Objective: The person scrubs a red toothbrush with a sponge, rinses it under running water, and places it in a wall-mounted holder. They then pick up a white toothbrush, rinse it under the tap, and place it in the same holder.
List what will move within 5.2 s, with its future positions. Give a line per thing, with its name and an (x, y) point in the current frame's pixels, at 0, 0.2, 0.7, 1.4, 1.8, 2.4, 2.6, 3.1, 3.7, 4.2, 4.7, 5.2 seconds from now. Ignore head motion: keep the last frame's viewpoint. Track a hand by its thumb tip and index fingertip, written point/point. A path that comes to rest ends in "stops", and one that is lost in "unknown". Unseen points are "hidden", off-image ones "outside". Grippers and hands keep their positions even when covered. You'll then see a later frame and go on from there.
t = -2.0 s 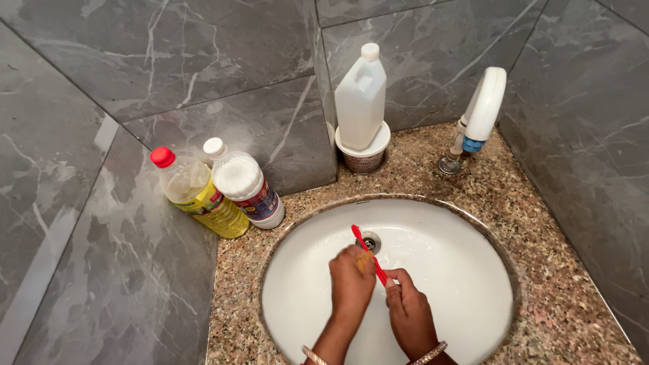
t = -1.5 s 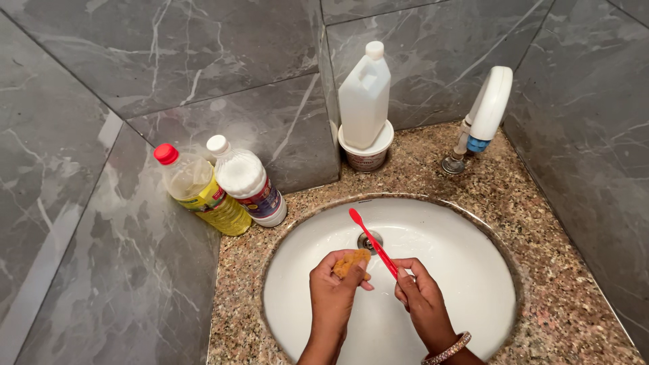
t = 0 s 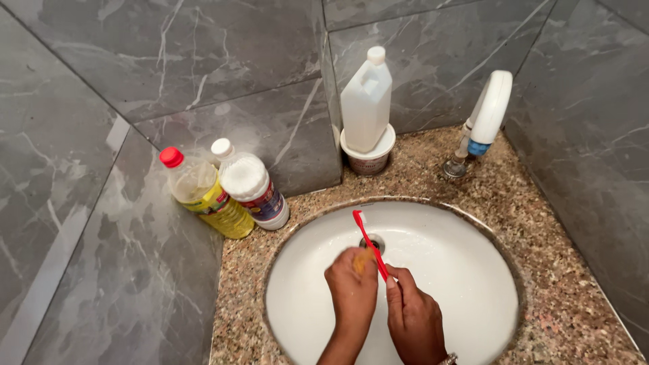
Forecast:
small orange sponge: (362, 261) (360, 258) (356, 259) (350, 255) (368, 255) (380, 271) (367, 253) (391, 282) (392, 286) (343, 244) (361, 252) (374, 262)
left hand: (369, 262)/(369, 257) (368, 257)/(365, 252) (363, 255)/(367, 256) (359, 252)/(355, 250) (368, 260)/(370, 255) (380, 267)/(382, 266) (365, 256)/(368, 250) (391, 287)/(393, 279) (389, 287)/(396, 286) (350, 244)/(347, 242) (365, 254)/(363, 246) (377, 268)/(379, 252)
right hand: (391, 280)/(387, 270) (390, 280)/(387, 274) (389, 284)/(383, 279) (393, 277)/(384, 277) (389, 283)/(383, 278) (397, 274)/(384, 274) (402, 272)/(382, 271) (411, 261)/(382, 263) (407, 262)/(381, 266) (400, 270)/(382, 267) (390, 278)/(381, 267) (393, 280)/(387, 266)

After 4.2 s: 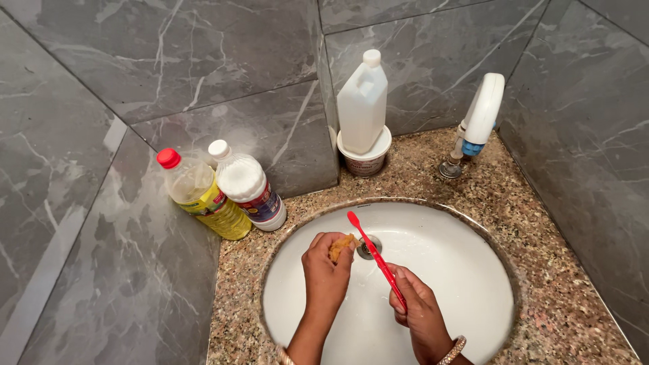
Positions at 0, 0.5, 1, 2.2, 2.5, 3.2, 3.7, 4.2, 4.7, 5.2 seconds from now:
red toothbrush: (380, 262) (375, 258) (380, 259) (373, 258) (371, 260) (366, 263) (370, 257) (370, 259) (374, 266) (384, 249)
small orange sponge: (343, 246) (360, 254) (373, 264) (356, 254) (355, 261) (347, 256) (347, 263) (365, 285) (347, 269) (395, 302)
left hand: (350, 246)/(347, 244) (365, 256)/(363, 248) (377, 270)/(379, 254) (363, 255)/(362, 253) (363, 257)/(364, 261) (351, 254)/(350, 253) (358, 259)/(356, 265) (380, 284)/(378, 283) (361, 266)/(360, 268) (397, 305)/(398, 298)
right hand: (401, 271)/(382, 269) (391, 279)/(382, 269) (393, 282)/(387, 267) (385, 279)/(382, 262) (382, 281)/(379, 264) (380, 286)/(375, 268) (388, 277)/(377, 266) (388, 278)/(377, 266) (389, 272)/(370, 269) (393, 262)/(382, 260)

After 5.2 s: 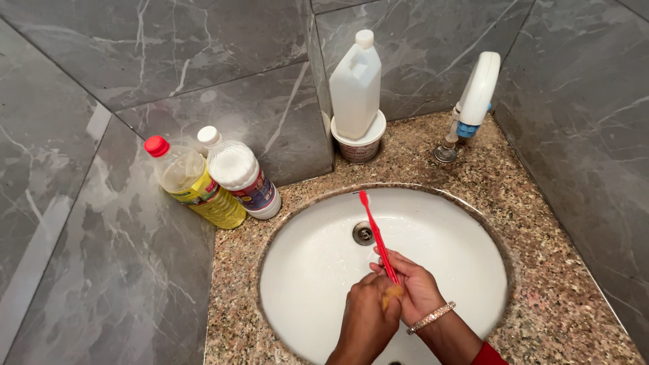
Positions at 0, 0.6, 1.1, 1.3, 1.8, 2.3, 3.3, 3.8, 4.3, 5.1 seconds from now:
red toothbrush: (380, 242) (381, 252) (379, 249) (381, 251) (390, 250) (392, 254) (409, 266) (424, 273) (426, 260) (427, 234)
small orange sponge: (391, 295) (387, 286) (360, 289) (314, 268) (340, 272) (351, 258) stops
left hand: (394, 297)/(395, 291) (388, 283)/(388, 283) (371, 289)/(375, 284) (325, 264)/(325, 264) (339, 265)/(342, 264) (348, 272)/(349, 256) (419, 256)/(430, 255) (426, 252)/(446, 256) (428, 242)/(441, 242) (421, 208)/(437, 217)
right hand: (390, 255)/(379, 253) (392, 262)/(377, 262) (390, 257)/(374, 256) (391, 259)/(378, 258) (411, 265)/(406, 260) (398, 283)/(411, 284) (442, 255)/(443, 221) (430, 237)/(429, 215) (438, 213)/(425, 208) (491, 104)/(503, 131)

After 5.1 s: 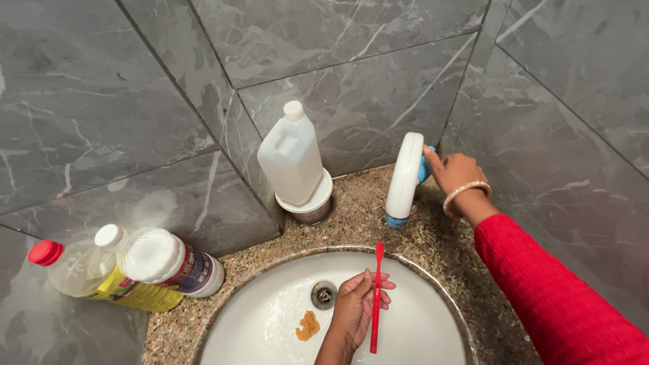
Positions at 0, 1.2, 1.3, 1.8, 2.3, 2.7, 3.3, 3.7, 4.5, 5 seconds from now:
red toothbrush: (377, 297) (375, 286) (373, 288) (372, 286) (375, 277) (375, 276) (374, 279) (375, 278) (360, 276) (379, 274)
left hand: (368, 268)/(386, 275) (374, 263)/(384, 262) (376, 266)/(385, 267) (380, 276)/(382, 284) (369, 272)/(372, 274) (367, 272)/(371, 273) (369, 274)/(372, 274) (368, 275)/(372, 274) (351, 276)/(358, 273) (371, 272)/(376, 270)
right hand: (425, 150)/(442, 173) (413, 238)/(409, 231) (397, 262)/(394, 251) (400, 277)/(400, 276) (409, 283)/(408, 284) (407, 283)/(406, 283) (406, 285)/(405, 284) (407, 285)/(405, 285) (390, 281)/(387, 276) (408, 286)/(406, 284)

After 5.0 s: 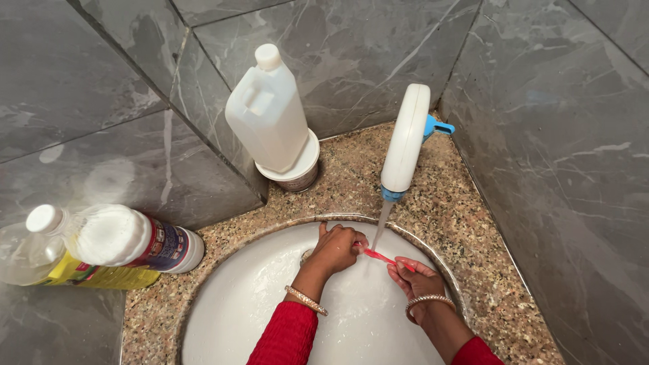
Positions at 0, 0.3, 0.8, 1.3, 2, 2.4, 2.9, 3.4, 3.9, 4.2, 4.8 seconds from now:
red toothbrush: (369, 251) (370, 251) (369, 252) (370, 252) (372, 251) (364, 257) (357, 278) (364, 302) (359, 306) (369, 306) (368, 297)
left hand: (359, 251)/(365, 248) (357, 251)/(368, 249) (358, 250)/(368, 249) (359, 250)/(368, 249) (357, 249)/(369, 249) (366, 263)/(372, 254) (359, 274)/(375, 267) (374, 268)/(381, 266) (370, 273)/(378, 274) (372, 269)/(378, 269) (374, 268)/(384, 261)
right hand: (400, 263)/(398, 260) (400, 263)/(399, 261) (400, 264)/(399, 261) (401, 263)/(398, 260) (402, 263)/(401, 257) (381, 261)/(383, 251) (362, 258)/(362, 241) (362, 249)/(365, 242) (372, 250)/(362, 245) (368, 250)/(363, 242) (366, 252)/(361, 243)

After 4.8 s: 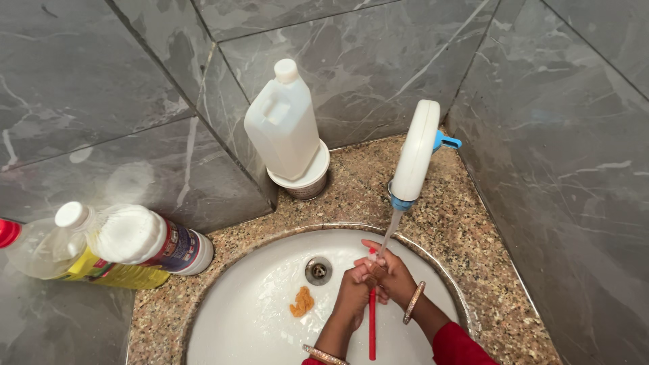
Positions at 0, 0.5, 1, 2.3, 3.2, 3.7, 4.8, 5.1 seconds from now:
red toothbrush: (372, 303) (379, 282) (396, 244) (385, 274) (388, 289) (383, 286) (384, 269) (386, 267)
left hand: (378, 275)/(388, 268) (383, 263)/(389, 261) (401, 249)/(400, 263) (394, 264)/(398, 259) (404, 276)/(406, 280) (383, 264)/(396, 272) (379, 257)/(388, 244) (382, 259)/(386, 241)
right hand: (370, 258)/(365, 250) (375, 251)/(368, 245) (397, 237)/(393, 230) (382, 235)/(380, 237) (382, 237)/(379, 242) (393, 233)/(379, 228) (383, 228)/(386, 219) (379, 226)/(380, 217)

